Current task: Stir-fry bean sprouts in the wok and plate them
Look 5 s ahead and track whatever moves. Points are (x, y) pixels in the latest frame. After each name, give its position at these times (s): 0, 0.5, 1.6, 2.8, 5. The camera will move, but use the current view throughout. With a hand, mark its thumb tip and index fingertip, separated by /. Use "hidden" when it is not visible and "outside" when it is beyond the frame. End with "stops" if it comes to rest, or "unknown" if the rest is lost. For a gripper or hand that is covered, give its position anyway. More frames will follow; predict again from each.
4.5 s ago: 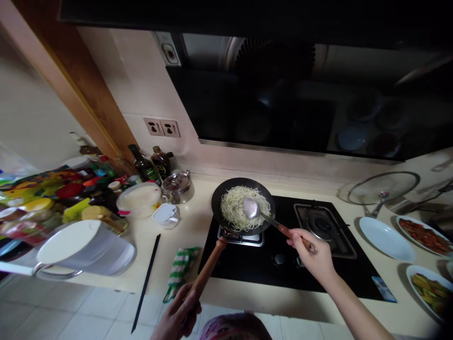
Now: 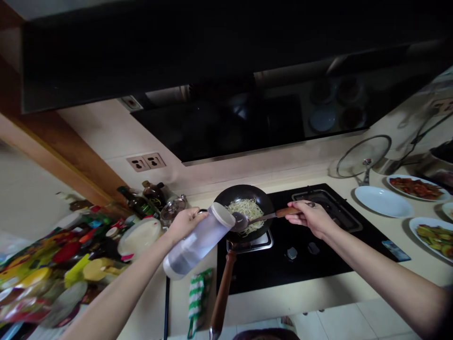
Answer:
metal spatula with wooden handle: (273, 215) (279, 204) (273, 201) (283, 201) (244, 201)
clear water pitcher with white lid: (200, 241) (200, 224) (195, 239) (198, 222) (100, 298)
left hand: (208, 214)/(194, 221) (210, 192)/(199, 202) (185, 220)/(177, 232) (188, 205)/(180, 217) (214, 306)/(217, 294)
right hand: (292, 204)/(289, 205) (298, 200)/(299, 200) (279, 199)/(279, 204) (300, 203)/(298, 201) (248, 205)/(246, 207)

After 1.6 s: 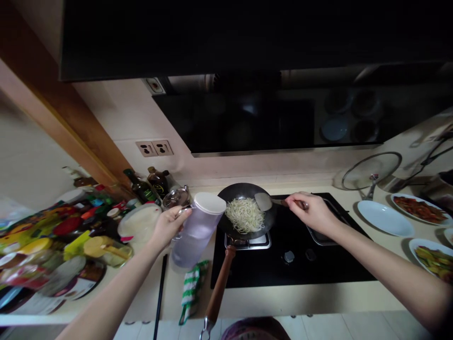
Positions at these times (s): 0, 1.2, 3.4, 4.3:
metal spatula with wooden handle: (281, 202) (291, 203) (251, 199) (266, 200)
clear water pitcher with white lid: (198, 230) (202, 213) (101, 274) (101, 274)
left hand: (191, 209)/(182, 220) (195, 195)/(186, 206) (211, 296)/(213, 286) (211, 298)/(214, 285)
right hand: (288, 202)/(287, 206) (309, 208)/(306, 205) (255, 203)/(252, 205) (285, 186)/(286, 188)

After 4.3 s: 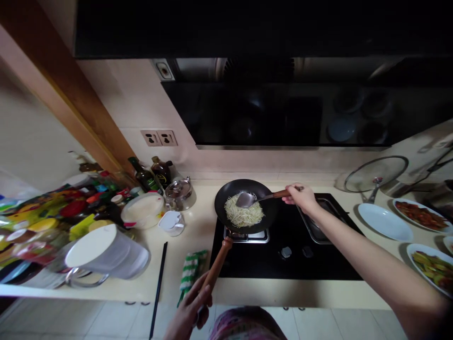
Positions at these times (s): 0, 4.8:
metal spatula with wooden handle: (269, 196) (270, 227)
left hand: (210, 285)/(213, 274) outside
right hand: (289, 184)/(290, 186) (286, 255)/(286, 247)

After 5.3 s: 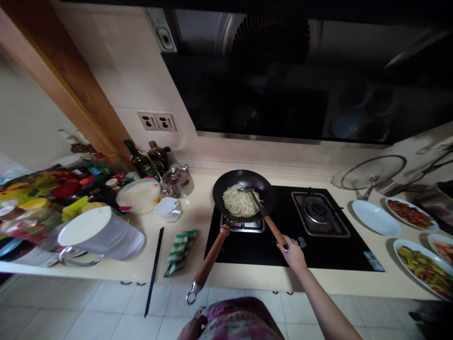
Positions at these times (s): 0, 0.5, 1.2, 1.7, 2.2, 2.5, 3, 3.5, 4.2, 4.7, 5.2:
metal spatula with wooden handle: (265, 215) (266, 216) (274, 231) (283, 183) (269, 197) (262, 224) (259, 203) (258, 227) (270, 183) (268, 186) (266, 189)
left hand: (206, 329)/(206, 327) (195, 285)/(205, 284) (216, 276)/(215, 268) (218, 278)/(216, 268) stops
right hand: (281, 243)/(281, 235) (290, 241)/(285, 233) (296, 257)/(282, 254) (288, 179)/(290, 178) (285, 200)/(282, 197) (275, 234)/(265, 231) (269, 222)/(261, 217) (271, 245)/(260, 245) (271, 188)/(267, 187) unknown

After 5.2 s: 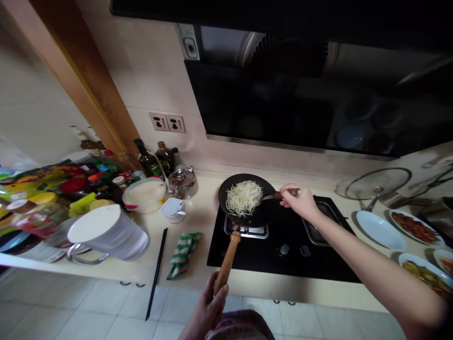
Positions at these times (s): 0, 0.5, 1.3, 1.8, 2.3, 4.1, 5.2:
metal spatula with wooden handle: (275, 195) (272, 191) (270, 206) (272, 214) (275, 226) hidden hidden
yellow-green seasoning pouch: (42, 180) (42, 180) (42, 180) (42, 180) (42, 180) (42, 180) (35, 148)
left hand: (226, 283)/(222, 275) (227, 283)/(223, 273) (224, 282)/(219, 274) (224, 283)/(219, 275) (224, 281)/(220, 275) outside outside
right hand: (287, 190)/(284, 194) (283, 190)/(279, 191) (278, 217)/(270, 217) (290, 239)/(277, 238) (300, 244)/(288, 245) unknown

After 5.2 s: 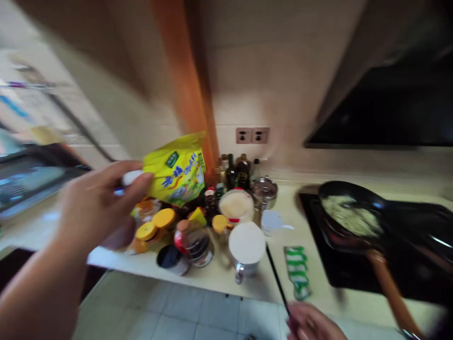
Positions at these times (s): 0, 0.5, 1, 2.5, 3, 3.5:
yellow-green seasoning pouch: (176, 171) (416, 332) outside (438, 228) (437, 229) (433, 230)
small white pouch cap: (132, 178) (389, 304) outside (382, 278) stops
left hand: (141, 172)/(135, 168) (399, 314)/(388, 300) outside (379, 268)/(393, 302) unknown

